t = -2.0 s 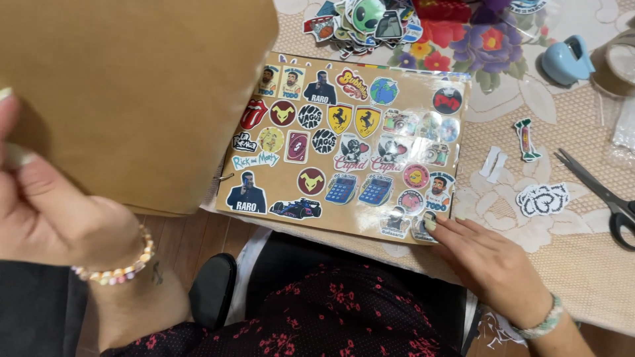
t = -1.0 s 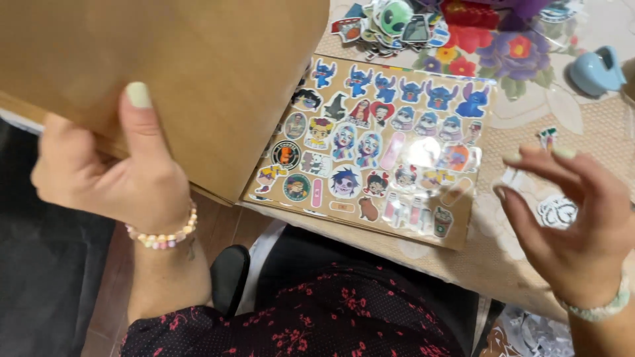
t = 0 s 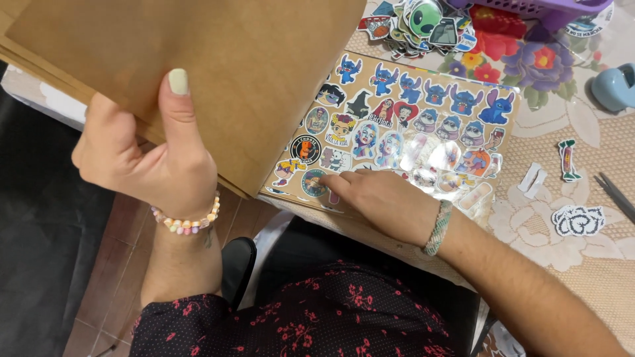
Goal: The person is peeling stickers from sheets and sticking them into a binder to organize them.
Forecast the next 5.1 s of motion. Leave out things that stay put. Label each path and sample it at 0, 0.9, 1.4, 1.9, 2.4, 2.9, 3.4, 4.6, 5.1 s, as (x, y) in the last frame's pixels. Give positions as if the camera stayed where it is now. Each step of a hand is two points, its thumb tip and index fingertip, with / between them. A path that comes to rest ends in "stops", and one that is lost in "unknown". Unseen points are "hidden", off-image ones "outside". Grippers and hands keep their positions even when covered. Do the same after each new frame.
ring-bound kraft paper sticker binder: (377, 141) (383, 141) (386, 141) (386, 142) (393, 144) (387, 142) (380, 147) stops
small bandage sticker with white backing: hidden hidden hidden (431, 195) (592, 185) (546, 192) stops
left hand: (171, 71)/(161, 93) (167, 70)/(158, 95) (166, 71)/(144, 66) (170, 74)/(146, 63) (189, 68)/(176, 66) (176, 68)/(184, 87) (158, 71)/(135, 67) (96, 73)/(103, 118) (98, 70)/(88, 96)
right hand: (354, 197)/(323, 181) (360, 204)/(340, 194) (360, 206)/(341, 197) (404, 200)/(397, 177) (567, 192)/(585, 182) (536, 209)/(540, 205) (554, 206)/(578, 189) (479, 269)/(467, 246) (489, 266)/(471, 245)

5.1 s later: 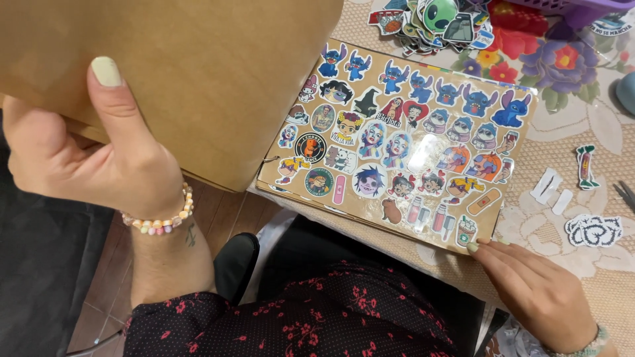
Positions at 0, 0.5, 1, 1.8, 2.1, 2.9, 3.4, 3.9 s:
ring-bound kraft paper sticker binder: (387, 144) (391, 143) (394, 143) (404, 150) (407, 154) (389, 148) (386, 149) (384, 149)
right hand: (496, 272)/(478, 250) (468, 268)/(457, 254) (462, 270)/(464, 252) (502, 207)/(527, 205) (525, 123)/(482, 103) (488, 234)/(515, 190) (470, 266)/(463, 233) (493, 252)/(485, 223)

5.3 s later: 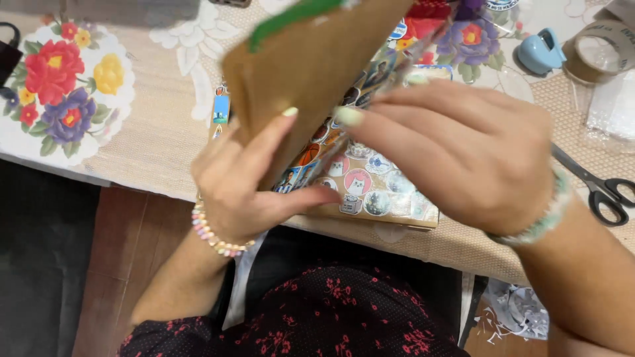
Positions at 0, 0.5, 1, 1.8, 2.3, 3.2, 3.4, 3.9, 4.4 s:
left hand: (337, 197)/(282, 116) (42, 87)/(54, 126) unknown
right hand: (377, 143)/(353, 122) (452, 150)/(480, 133) (426, 245)/(426, 220) (440, 235)/(429, 218) (429, 156)/(407, 141) (422, 219)/(422, 204) (419, 226)/(419, 212) (415, 232)/(417, 216) (430, 239)/(416, 222)

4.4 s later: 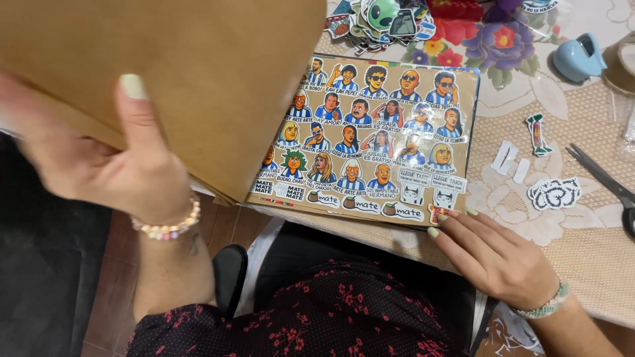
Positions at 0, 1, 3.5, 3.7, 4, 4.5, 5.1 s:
ring-bound kraft paper sticker binder: (352, 139) (350, 142) (347, 142) (348, 144) (349, 146) (359, 133) (392, 136)
left hand: (119, 77)/(35, 92) (196, 77)/(192, 111) (91, 60)/(103, 114) (7, 93)/(16, 91) (5, 105)/(13, 102) (364, 191)/(358, 192) (370, 222)/(362, 192)
right hand: (450, 248)/(436, 229) (501, 160)/(581, 125) unknown

